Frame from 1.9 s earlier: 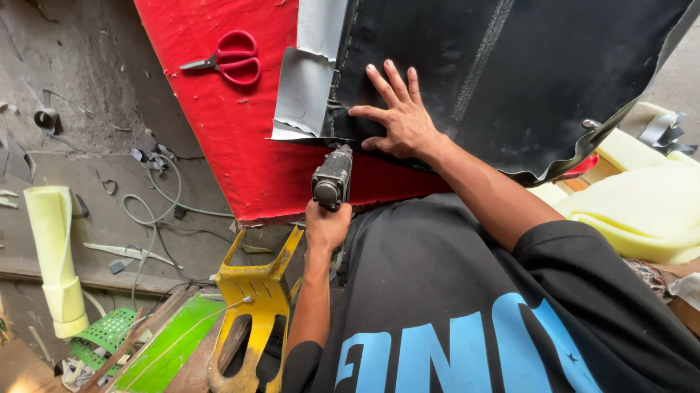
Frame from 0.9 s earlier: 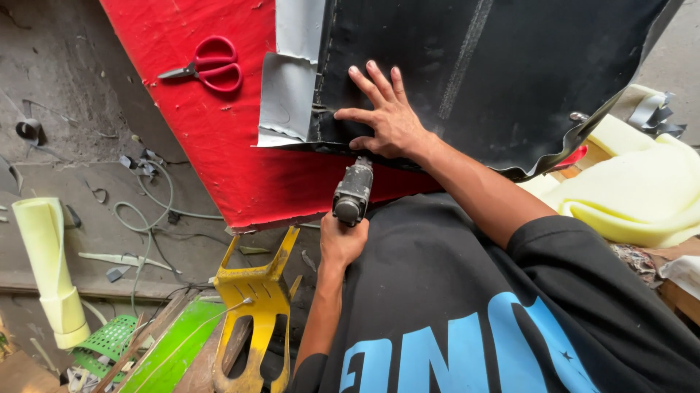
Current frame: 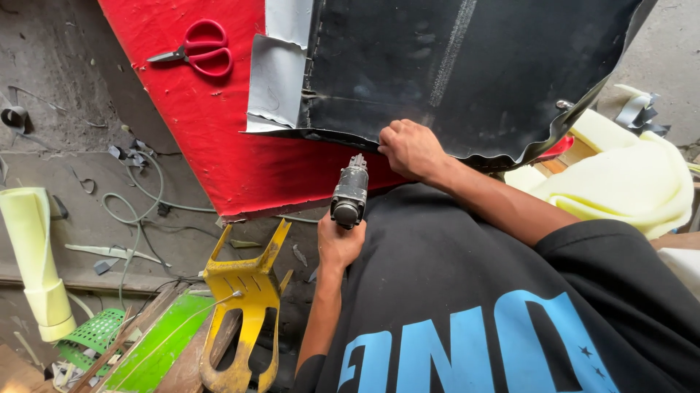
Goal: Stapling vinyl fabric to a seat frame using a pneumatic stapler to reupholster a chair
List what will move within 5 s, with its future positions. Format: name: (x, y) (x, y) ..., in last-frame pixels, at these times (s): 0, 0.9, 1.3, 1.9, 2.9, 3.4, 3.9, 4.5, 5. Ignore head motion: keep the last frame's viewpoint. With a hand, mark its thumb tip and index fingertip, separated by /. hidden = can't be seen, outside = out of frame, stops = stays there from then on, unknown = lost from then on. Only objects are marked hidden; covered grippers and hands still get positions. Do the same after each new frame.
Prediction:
pneumatic staple gun: (350, 193) (375, 187) (379, 185) (342, 202) (259, 182) stops
black vinyl-covered seat cushion: (454, 60) (444, 69) (444, 67) (444, 46) (424, 2) outside outside outside (439, 21)
left hand: (353, 219)/(351, 224) (371, 217)/(369, 221) (377, 215)/(375, 217) (346, 228)/(343, 224) (360, 147)/(337, 148) unknown
right hand: (380, 151)/(389, 146) (382, 146)/(388, 138) (385, 143)/(388, 136) (382, 152)/(385, 133) (529, 120)/(524, 119) (643, 16)/(632, 22) outside outside unknown

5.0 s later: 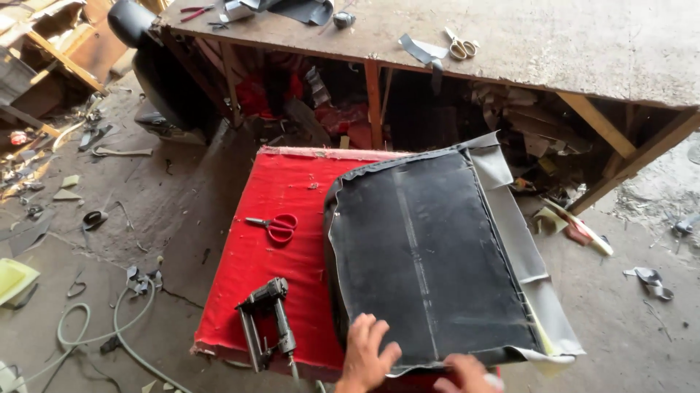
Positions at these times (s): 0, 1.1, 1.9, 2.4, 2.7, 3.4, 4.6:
black vinyl-covered seat cushion: (432, 260) (423, 263) (436, 135) (426, 111) (421, 107) (424, 103) (427, 132)
left hand: (396, 344)/(386, 323) (355, 278)/(348, 286) (359, 132)/(349, 97) (364, 79)/(353, 50) (359, 57)/(341, 42) (397, 54)/(383, 35) (400, 106)/(369, 71)

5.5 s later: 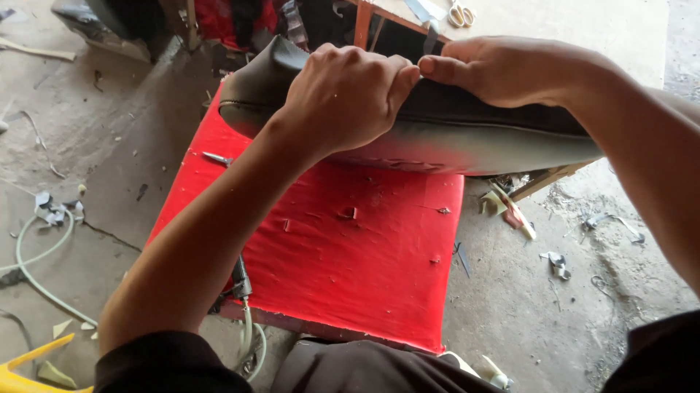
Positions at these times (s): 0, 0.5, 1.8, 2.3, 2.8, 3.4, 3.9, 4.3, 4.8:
pneumatic staple gun: (235, 282) (235, 282) (235, 282) (235, 282) (235, 282) (235, 282) (230, 242) (251, 265) (339, 291)
black vinyl-covered seat cushion: (437, 120) (427, 139) (415, 180) (402, 167) (372, 214) (390, 206) (387, 206) (377, 225) (372, 242)
left hand: (415, 70)/(390, 84) (405, 96)/(388, 109) (390, 153)/(371, 154) (384, 145)/(367, 149) (378, 235)/(368, 245) (357, 298)/(352, 306) (254, 257)/(226, 246) (256, 296)/(240, 288) (326, 348)/(321, 351)
right hand: (423, 61)/(456, 90) (415, 108)/(472, 118) (432, 203)/(475, 191) (426, 179)/(481, 183) (396, 256)/(434, 262) (364, 312)/(380, 312) (346, 282)/(361, 283) stops

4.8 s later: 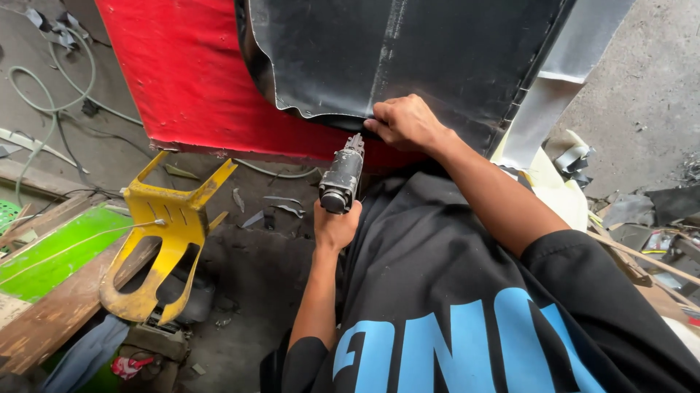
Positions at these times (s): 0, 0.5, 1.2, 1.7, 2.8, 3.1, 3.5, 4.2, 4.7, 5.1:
pneumatic staple gun: (342, 175) (354, 167) (371, 171) (357, 209) (391, 181) (401, 180) (402, 184) (265, 156) (291, 200) (318, 226)
black vinyl-covered seat cushion: (405, 55) (408, 55) (405, 64) (399, 90) (411, 85) (408, 87) (405, 87) (408, 104) (464, 94) (460, 118)
left hand: (351, 203)/(342, 216) (356, 201)/(356, 215) (373, 198)/(375, 199) (372, 225)/(367, 209) (397, 204)/(391, 204) (404, 204)/(399, 196) (406, 207)/(399, 207) (296, 132)/(259, 142) (323, 139)/(287, 140) (340, 160)/(322, 161)
right hand: (368, 126)/(388, 124) (368, 126)/(390, 124) (369, 127)/(389, 123) (402, 147)/(429, 138) (402, 130)/(431, 133) (401, 129)/(431, 132) (399, 128)/(428, 130) (471, 148)/(473, 136) (435, 147)/(469, 128) (431, 136)/(473, 131)

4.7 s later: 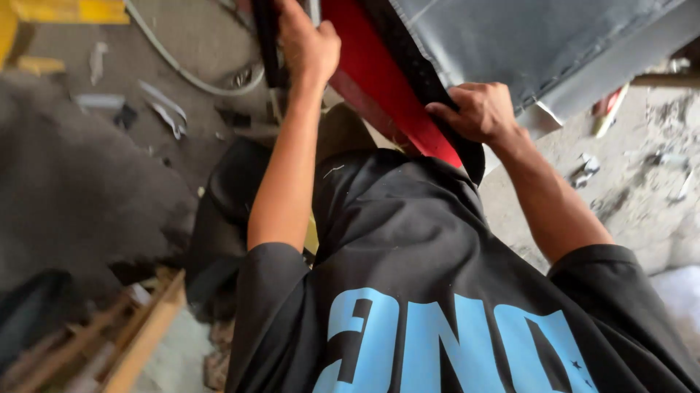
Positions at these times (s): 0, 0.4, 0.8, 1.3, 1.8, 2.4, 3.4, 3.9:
pneumatic staple gun: (273, 33) (288, 75) (379, 123) (396, 121) (409, 133) (420, 137) (449, 94) (421, 180)
black vinyl-covered seat cushion: (525, 49) (514, 54) (487, 57) (431, 60) (425, 61) (422, 55) outside outside
left hand: (319, 26)/outside (330, 56)/(307, 44) (383, 151)/(374, 134) (392, 155)/(387, 153) (410, 162)/(405, 156) (417, 163)/(416, 148) (400, 118)/(403, 107) (438, 145)/(420, 140)
right hand: (429, 107)/(467, 109) (440, 90)/(482, 105) (440, 87)/(472, 103) (437, 86)/(461, 103) (436, 87)/(462, 101) (435, 85)/(460, 98) (472, 186)/(400, 151) (385, 254)/(388, 206)

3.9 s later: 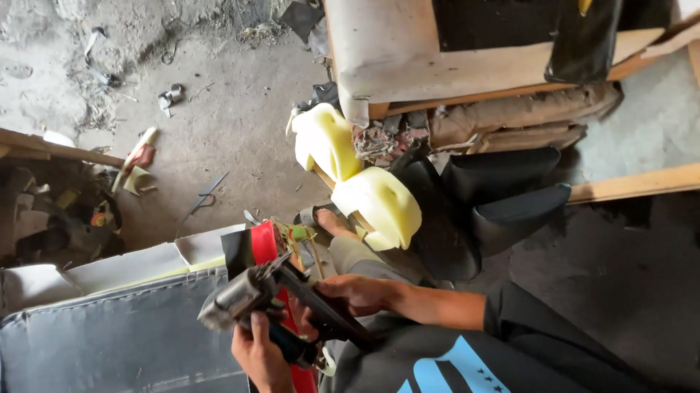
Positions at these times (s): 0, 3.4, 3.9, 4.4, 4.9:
pneumatic staple gun: (273, 306) hidden hidden outside outside

